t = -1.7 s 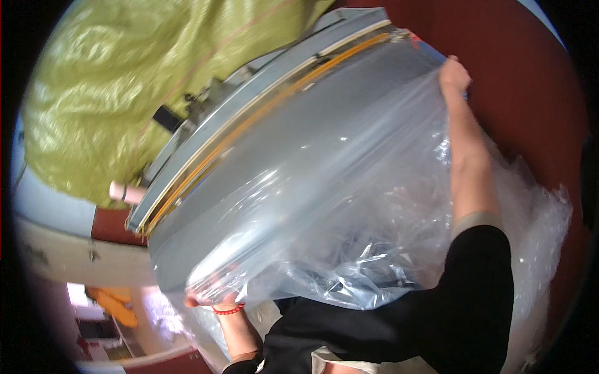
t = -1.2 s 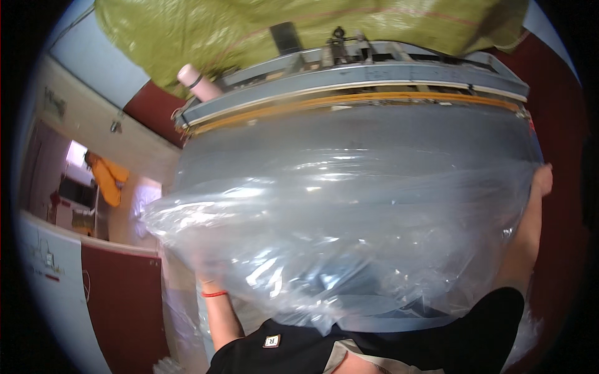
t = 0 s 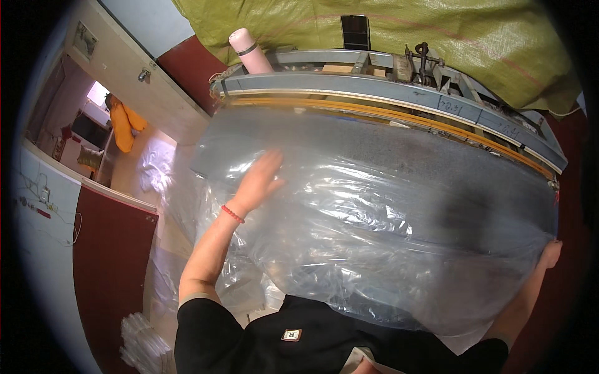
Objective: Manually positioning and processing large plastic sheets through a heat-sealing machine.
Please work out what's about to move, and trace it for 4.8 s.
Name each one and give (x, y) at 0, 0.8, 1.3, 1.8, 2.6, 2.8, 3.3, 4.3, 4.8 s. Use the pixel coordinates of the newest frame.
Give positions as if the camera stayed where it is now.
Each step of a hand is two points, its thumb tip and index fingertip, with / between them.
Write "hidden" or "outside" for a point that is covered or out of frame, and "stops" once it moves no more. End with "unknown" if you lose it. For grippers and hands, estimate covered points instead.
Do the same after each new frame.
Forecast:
large clear plastic sheet: (360, 238) (379, 236) (407, 200) (402, 200) (322, 236) (302, 246) (326, 246) (442, 240) (351, 209)
left hand: (284, 181)/(280, 157) (276, 140)/(274, 139) (243, 104)/(244, 109) (241, 104)/(241, 105) (237, 178)/(237, 172) (240, 205)/(243, 199) (217, 207)/(222, 202) (302, 110)/(304, 108) (450, 321)/(459, 320)

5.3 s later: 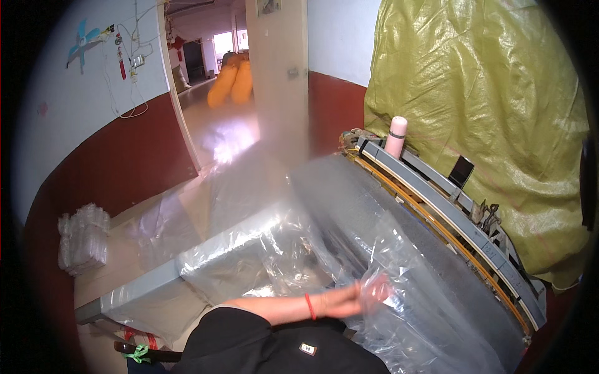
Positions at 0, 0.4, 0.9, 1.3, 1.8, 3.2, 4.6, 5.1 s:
large clear plastic sheet: (360, 271) (379, 292) (376, 313) (376, 308) (388, 313) (418, 301) (387, 294) (386, 278)
left hand: (366, 278)/(387, 277) (356, 227)/(355, 230) (312, 283)/(309, 282) (378, 252)/(386, 232) (389, 220)/(388, 217) (362, 175)/(355, 181) (338, 226)/(339, 227) (330, 151)/(326, 137)

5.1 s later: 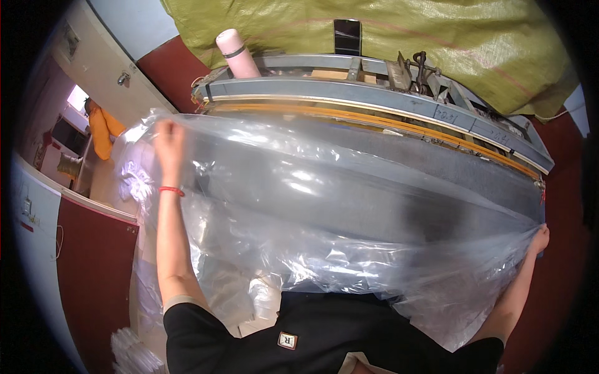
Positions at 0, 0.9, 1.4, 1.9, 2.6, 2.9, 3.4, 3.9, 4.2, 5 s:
large clear plastic sheet: (337, 220) (405, 234) (423, 249) (369, 240) (360, 220) (356, 221) (358, 230) (380, 223) (395, 207) (391, 208)
left hand: (181, 130)/(167, 121) (453, 291)/(464, 273) (414, 271)/(431, 261) (284, 273)/(285, 255) (230, 140)/(239, 124) (268, 175)/(264, 150) (277, 141)/(268, 143) (256, 115)/(256, 118) (233, 111)/(234, 117) (235, 112)/(235, 112)
right hand: (546, 224)/(546, 227) (539, 217)/(538, 221) (539, 220)/(538, 222) (539, 214)/(539, 216) (541, 221)/(541, 225) (540, 218)/(540, 223) (555, 232)/(552, 228) (558, 222)/(556, 219) (531, 173)/(528, 175) (537, 167)/(538, 168)

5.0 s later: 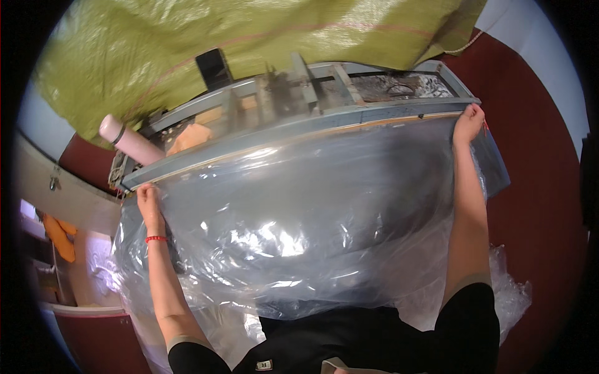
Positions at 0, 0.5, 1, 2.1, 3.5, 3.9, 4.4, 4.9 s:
large clear plastic sheet: (314, 224) (267, 259) (322, 241) (298, 255) (328, 238) (329, 233) (320, 225) (315, 229)
left hand: (148, 186)/(149, 186) (137, 239)/(137, 240) (225, 242)/(209, 216) (144, 208)/(134, 204) (219, 173)/(214, 172) (167, 175)/(173, 178) (162, 174)/(164, 177) (159, 187)/(161, 186)
right hand: (470, 107)/(471, 107) (340, 175)/(344, 180) (486, 159)/(487, 161) (487, 161)/(489, 162) (504, 175)/(504, 174) (478, 127)/(477, 128) (454, 112)/(456, 116) (461, 123)/(459, 128)

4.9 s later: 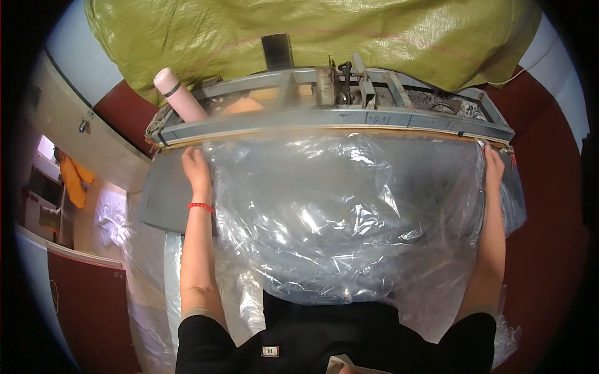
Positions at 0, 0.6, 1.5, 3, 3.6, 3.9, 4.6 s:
large clear plastic sheet: (342, 220) (324, 269) (315, 260) (363, 244) (352, 248) (328, 245) (323, 241)
left hand: (195, 151)/(196, 151) (264, 205)/(264, 207) (156, 251)/(154, 250) (369, 270)/(367, 267) (335, 281)/(334, 265) (190, 258)/(196, 256) (202, 263)/(206, 253)
right hand: (489, 149)/(487, 154) (472, 196)/(470, 192) (508, 147)/(502, 144) (512, 182)/(513, 188) (508, 179)/(509, 184) (514, 182)/(515, 187) (512, 181)/(514, 185)

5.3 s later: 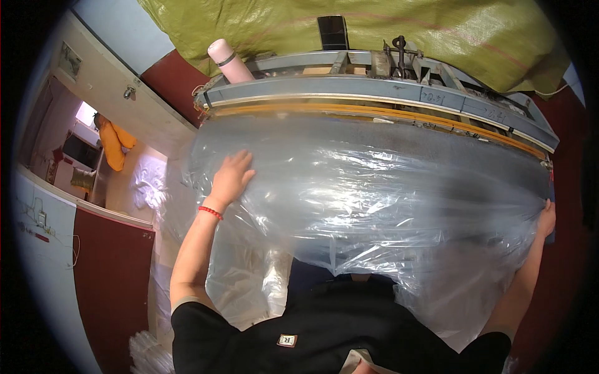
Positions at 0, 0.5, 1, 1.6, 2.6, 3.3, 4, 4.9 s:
large clear plastic sheet: (356, 220) (358, 220) (392, 209) (396, 189) (338, 205) (372, 239) (377, 235) (393, 209)
left hand: (252, 173)/(251, 155) (267, 147)/(262, 141) (238, 124)/(242, 124) (233, 108)/(234, 115) (196, 151)/(196, 155) (249, 204)/(250, 198) (260, 174)/(268, 174) (269, 125)/(273, 126)
right hand: (549, 199)/(550, 203) (564, 213)/(560, 213) (570, 191)/(566, 190) (540, 154)/(539, 159) (412, 149)/(415, 152) (538, 203)/(539, 207) (538, 204)/(540, 207) (549, 184)/(546, 183)

